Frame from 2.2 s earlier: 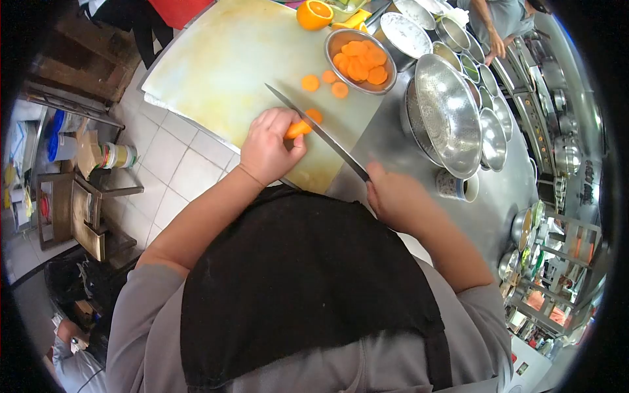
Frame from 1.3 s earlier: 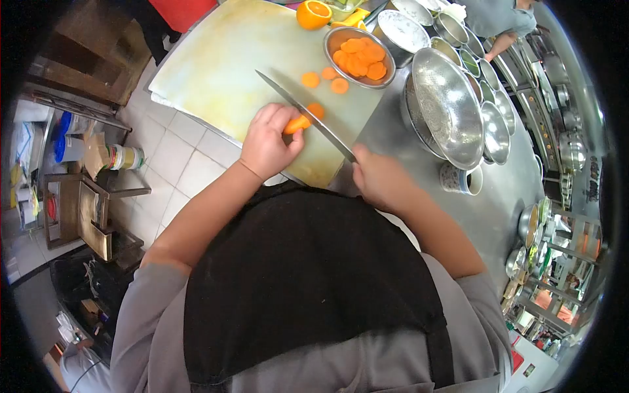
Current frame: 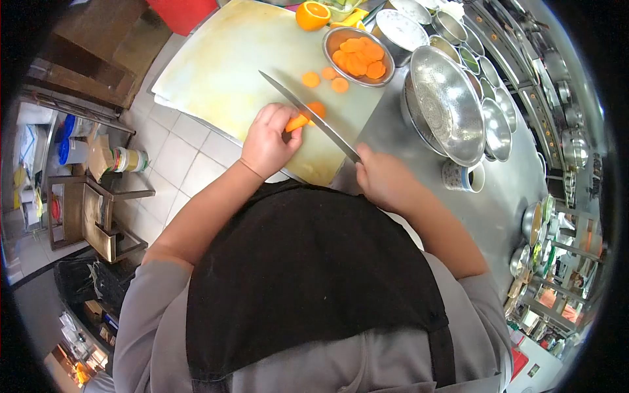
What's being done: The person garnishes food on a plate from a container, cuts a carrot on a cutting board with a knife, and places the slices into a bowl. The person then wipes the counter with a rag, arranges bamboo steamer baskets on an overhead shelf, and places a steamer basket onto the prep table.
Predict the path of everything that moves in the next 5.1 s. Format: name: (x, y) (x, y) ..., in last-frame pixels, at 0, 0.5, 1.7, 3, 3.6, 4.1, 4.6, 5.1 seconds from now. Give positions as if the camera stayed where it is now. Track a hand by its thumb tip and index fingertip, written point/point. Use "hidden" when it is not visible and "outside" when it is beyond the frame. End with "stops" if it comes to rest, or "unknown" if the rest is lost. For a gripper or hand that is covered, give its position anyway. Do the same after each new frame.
large kitchen knife with black handle: (322, 125) (326, 132) (320, 128) (320, 132) (310, 127) (359, 133) (372, 175) (403, 162)
peeled carrot piece: (297, 122) (296, 122) (294, 122) (292, 126) (292, 126) (280, 122) (268, 103) hidden
bunch of carrot slices: (316, 109) (316, 109) (316, 109) (316, 109) (316, 109) (316, 109) (316, 113) (363, 61)
left hand: (296, 129)/(295, 115) (294, 127)/(296, 113) (294, 128)/(293, 116) (292, 130)/(292, 119) (293, 129)/(290, 119) (281, 126)/(277, 116) (317, 129)/(309, 102) (362, 72)/(361, 50)
right hand: (359, 169)/(362, 159) (372, 172)/(374, 169) (362, 171)/(364, 159) (361, 174)/(363, 162) (343, 163)/(347, 157) (382, 170)/(390, 171) (386, 196)/(387, 205) (413, 182)/(412, 195)

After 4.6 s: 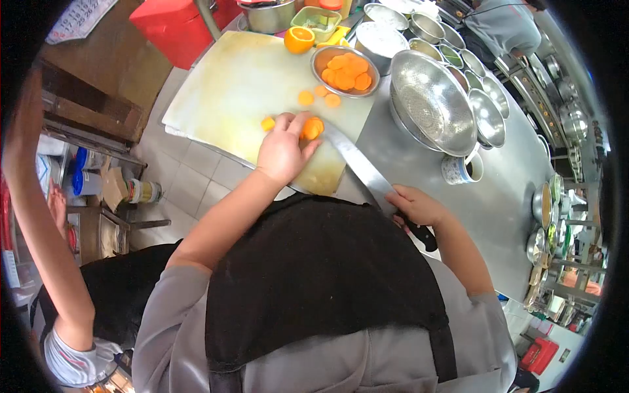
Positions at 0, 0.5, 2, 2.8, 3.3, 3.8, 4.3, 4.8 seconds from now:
large kitchen knife with black handle: (371, 179) (397, 160) (369, 163) (370, 163) (370, 161) (371, 161) (371, 154) (338, 146)
peeled carrot piece: (268, 124) hidden (286, 130) (281, 136) (282, 135) (282, 134) (286, 139) (291, 138)
bunch of carrot slices: (312, 128) (344, 75) hidden hidden hidden hidden hidden hidden
left hand: (315, 143)/(305, 119) (346, 85)/(343, 66) (289, 135)/(284, 124) (288, 140)/(283, 128) (286, 142)/(280, 132) (284, 140)/(279, 130) (288, 146)/(283, 136) (292, 145)/(287, 135)
right hand: (387, 197)/(390, 206) (407, 177)/(409, 191) (393, 205)/(395, 190) (392, 203)/(399, 192) (392, 201)/(398, 192) (393, 201)/(400, 193) (389, 200)/(395, 195) (368, 185)/(369, 177)

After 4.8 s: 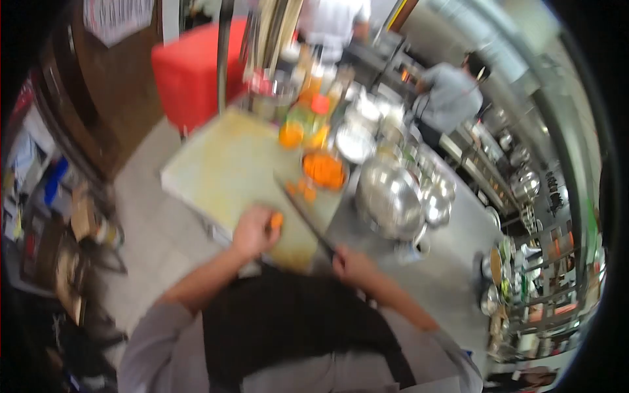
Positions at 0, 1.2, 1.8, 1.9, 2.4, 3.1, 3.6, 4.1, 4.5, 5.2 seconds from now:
large kitchen knife with black handle: (314, 231) (302, 237) (316, 230) (323, 235) (338, 258) (331, 260) (338, 263) stops
peeled carrot piece: (276, 220) (276, 221) (273, 217) (275, 218) (282, 213) (275, 191) (333, 183) (365, 177) (364, 216) (265, 187)
large steel colander: (389, 199) (389, 199) (389, 199) (389, 199) (389, 199) (389, 199) (392, 199) (408, 187) (403, 189) (392, 196)
left hand: (276, 226)/(273, 217) (274, 222)/(273, 214) (276, 221)/(275, 209) (278, 222)/(278, 209) (283, 220)/(279, 213) (291, 200)/(291, 195) (349, 196)/(348, 192) (374, 190)/(373, 184) (372, 226)/(367, 215) (272, 189)/(269, 172)
right hand: (336, 262)/(336, 256) (327, 264)/(329, 258) (341, 258)/(343, 252) (347, 264)/(349, 259) (362, 282)/(362, 274) (364, 276)/(371, 263) (403, 228)/(403, 227) (417, 223)/(417, 220) (409, 226)/(410, 222) (352, 258)/(356, 245)

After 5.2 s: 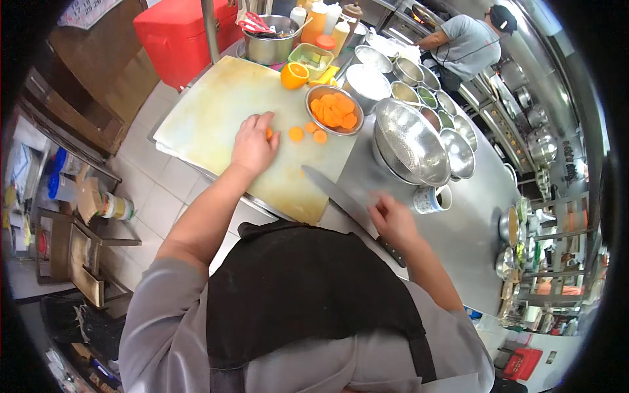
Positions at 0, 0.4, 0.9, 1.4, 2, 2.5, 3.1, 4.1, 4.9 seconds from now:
small steel bowl of carrot slices: (334, 109) (335, 108) (343, 102) (342, 104) (339, 109) (346, 116) stops
large steel colander: (412, 141) (412, 141) (412, 141) (412, 141) (412, 141) (417, 138) (417, 140) (425, 145) (425, 145)
single carrot slice: hidden hidden hidden hidden (288, 104) (361, 117) hidden hidden hidden
left hand: (276, 135)/(271, 117) (279, 134)/(278, 117) (314, 125)/(309, 121) (303, 121)/(302, 118) (283, 106)/(287, 105) (357, 117)/(353, 116) (321, 114)/(317, 112) (346, 287)/(340, 283) (421, 303)/(413, 300)
right hand: (370, 210)/(373, 195) (339, 134)/(345, 130) (349, 130)/(354, 128) (346, 130)/(351, 128) (346, 138)/(351, 133) (411, 172)/(415, 172) (407, 177)/(413, 169) (357, 346)/(356, 341) (521, 341)/(523, 337)

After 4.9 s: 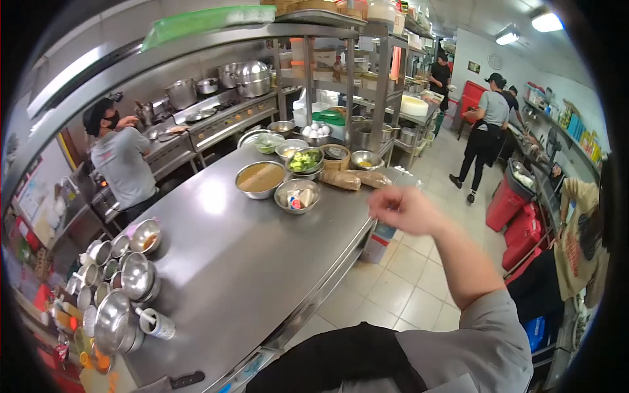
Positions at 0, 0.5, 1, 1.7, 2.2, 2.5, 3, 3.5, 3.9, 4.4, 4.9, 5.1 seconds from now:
metal tray of bamboo steamers: (319, 17) (322, 20) (309, 17) (365, 31) (380, 49) (374, 54) (347, 32) (319, 13) (308, 14) stops
left hand: (283, 349)/(281, 353) (290, 309)/(289, 316) (317, 233)/(312, 237) outside outside outside unknown
right hand: (375, 215)/(372, 205) (357, 40)/(360, 27) (343, 23)/(343, 14) (425, 43)/(429, 39) (424, 51)/(429, 48) (423, 53)/(427, 50) unknown

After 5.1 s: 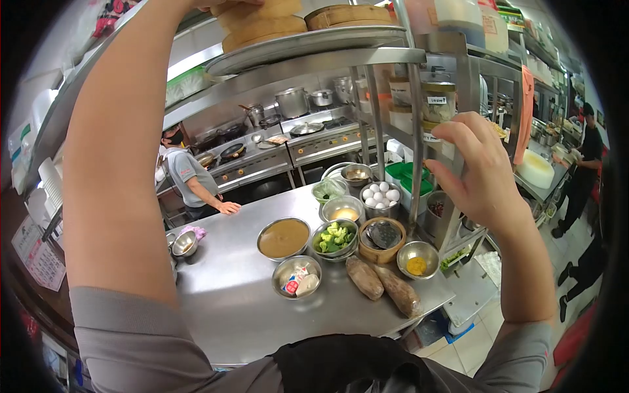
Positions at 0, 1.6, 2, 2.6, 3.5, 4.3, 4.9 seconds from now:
small bamboo steamer basket: (255, 12) hidden (232, 292) (230, 310) (222, 312) (190, 297) (187, 298)
round perforated steamer liner: hidden hidden (375, 233) (274, 290) (224, 310) (190, 295) (186, 296)

